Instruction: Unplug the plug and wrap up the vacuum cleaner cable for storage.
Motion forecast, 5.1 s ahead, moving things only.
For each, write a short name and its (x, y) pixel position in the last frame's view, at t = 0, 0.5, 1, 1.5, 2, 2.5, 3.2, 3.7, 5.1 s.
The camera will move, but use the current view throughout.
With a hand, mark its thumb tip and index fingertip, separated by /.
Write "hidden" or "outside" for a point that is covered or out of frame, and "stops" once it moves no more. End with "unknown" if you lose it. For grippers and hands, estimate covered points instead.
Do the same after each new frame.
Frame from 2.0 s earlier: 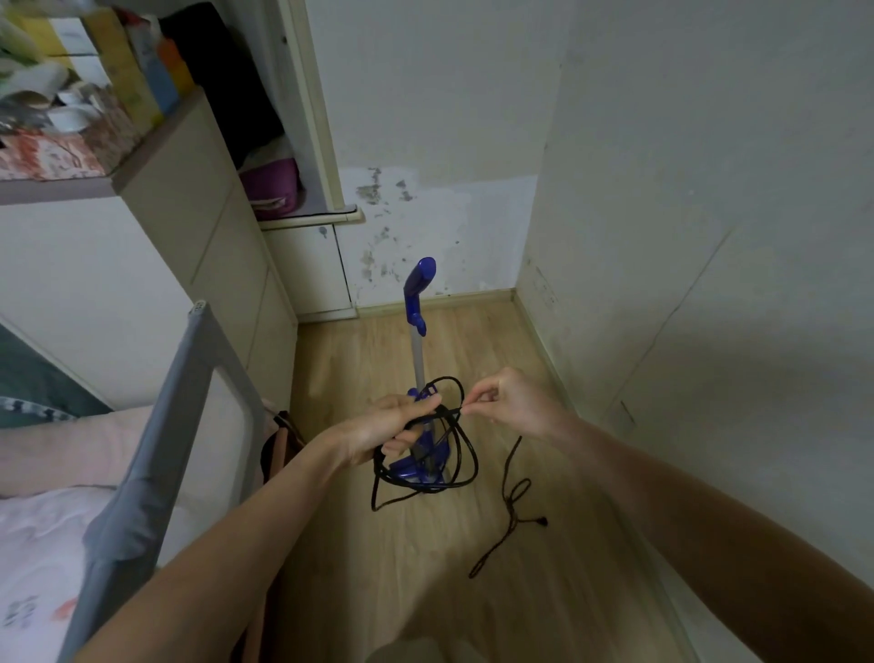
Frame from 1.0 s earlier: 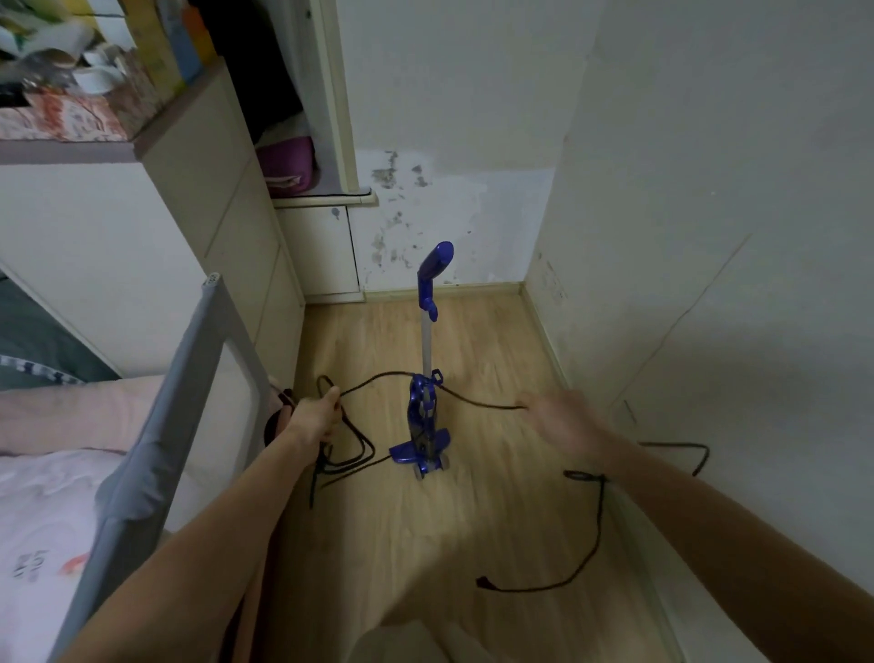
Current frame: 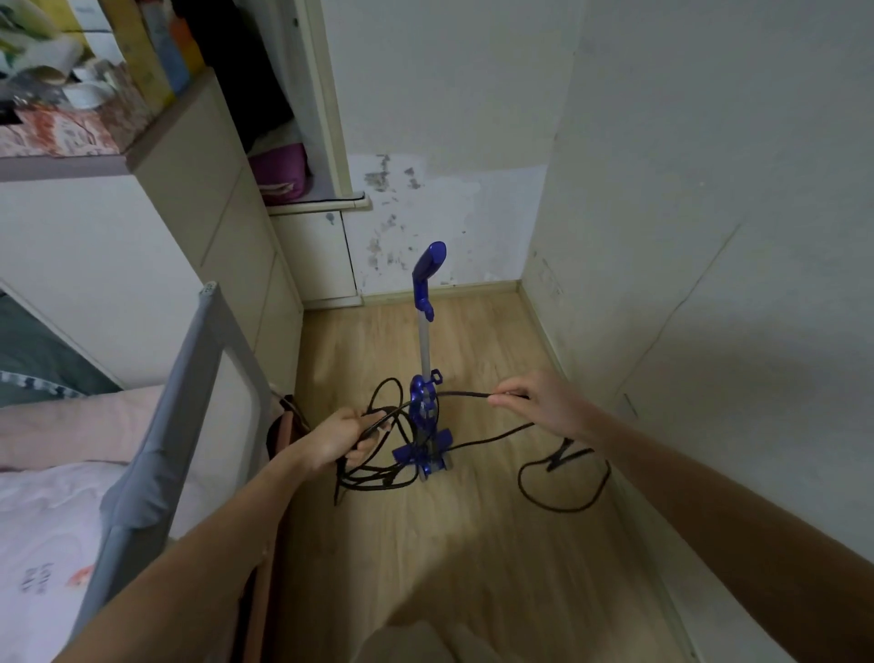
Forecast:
black power cord with plug: (389, 440) (424, 457) (353, 444) (419, 423) (401, 441) (434, 437) (353, 436) (388, 436) (436, 448)
left hand: (382, 413)/(388, 431) (428, 412)/(407, 444) (357, 397)/(357, 418) (430, 388)/(434, 405) (393, 395)/(389, 414) (430, 363)/(434, 405) (362, 390)/(359, 413) (382, 375)/(385, 397) (439, 386)/(421, 422)
right hand: (490, 398)/(487, 401) (465, 412)/(485, 426) (521, 401)/(535, 412) (444, 425)/(448, 436) (494, 376)/(489, 377) (430, 395)/(430, 399) (505, 387)/(517, 398) (458, 430)/(460, 432) (431, 397)/(449, 405)

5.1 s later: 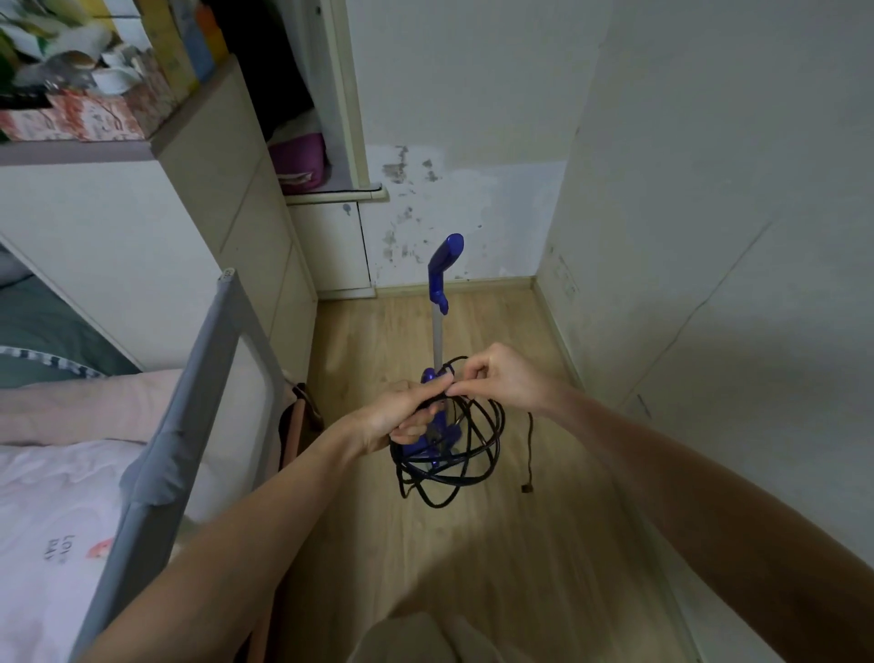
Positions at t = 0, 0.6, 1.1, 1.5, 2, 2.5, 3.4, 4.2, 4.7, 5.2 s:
black power cord with plug: (448, 440) (365, 432) (430, 430) (405, 442) (410, 442) (416, 411) (404, 375) (427, 358) (437, 345) (439, 337)
left hand: (453, 378)/(434, 413) (351, 386)/(349, 406) (443, 383)/(443, 417) (409, 395)/(402, 425) (430, 392)/(405, 422) (407, 348)/(393, 371) (424, 342)/(411, 359) (434, 342)/(432, 347) (441, 330)/(441, 334) (444, 326)/(445, 329)
right hand: (444, 389)/(462, 398) (520, 396)/(521, 399) (442, 414)/(440, 411) (484, 384)/(480, 385) (425, 398)/(431, 368) (423, 377)/(423, 380) (438, 296)/(433, 304) (436, 294)/(444, 295) (441, 293)/(444, 293) (451, 294)/(447, 295)

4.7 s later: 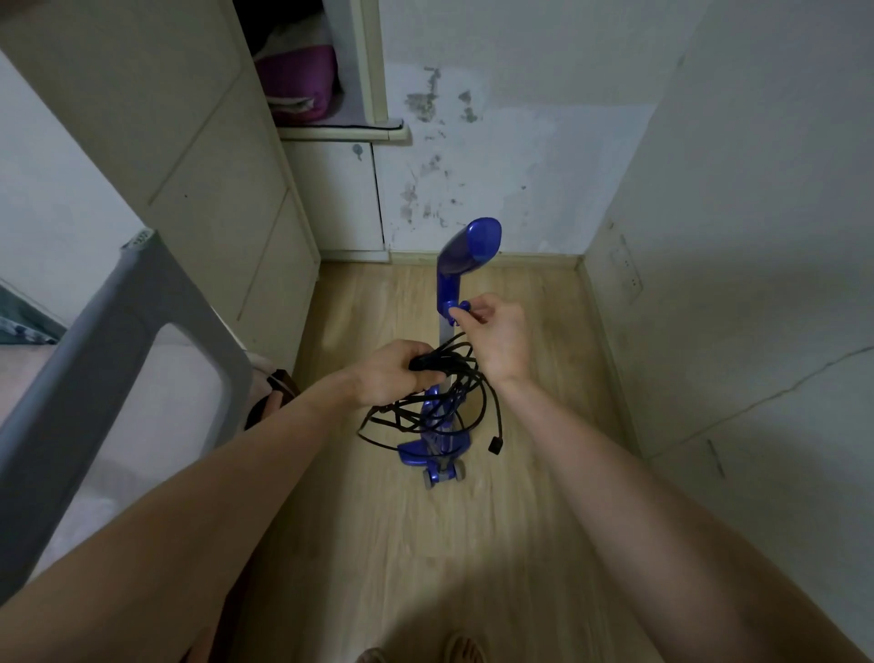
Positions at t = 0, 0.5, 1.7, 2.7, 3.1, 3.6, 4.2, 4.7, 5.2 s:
blue stick vacuum cleaner: (445, 366) (445, 366) (445, 366) (454, 363) (491, 334) (547, 273) (609, 218) (653, 210) (666, 214)
black power cord with plug: (437, 396) (440, 387) (445, 351) (462, 312) (540, 259) (615, 172) (679, 112) (734, 103) (750, 112)
left hand: (446, 374)/(445, 376) (450, 369)/(452, 373) (437, 309)/(434, 301) (450, 272)/(454, 227) (515, 225)/(521, 213) (595, 151)/(597, 141) (677, 100)/(671, 101) (728, 91)/(720, 92) (747, 97)/(743, 99)
right hand: (453, 308)/(459, 306) (467, 317)/(462, 316) (471, 304)/(458, 289) (502, 225)/(509, 211) (574, 141)/(567, 145) (648, 65)/(635, 78) (738, 31)/(734, 23) (788, 25)/(778, 28) (816, 33)/(817, 42)

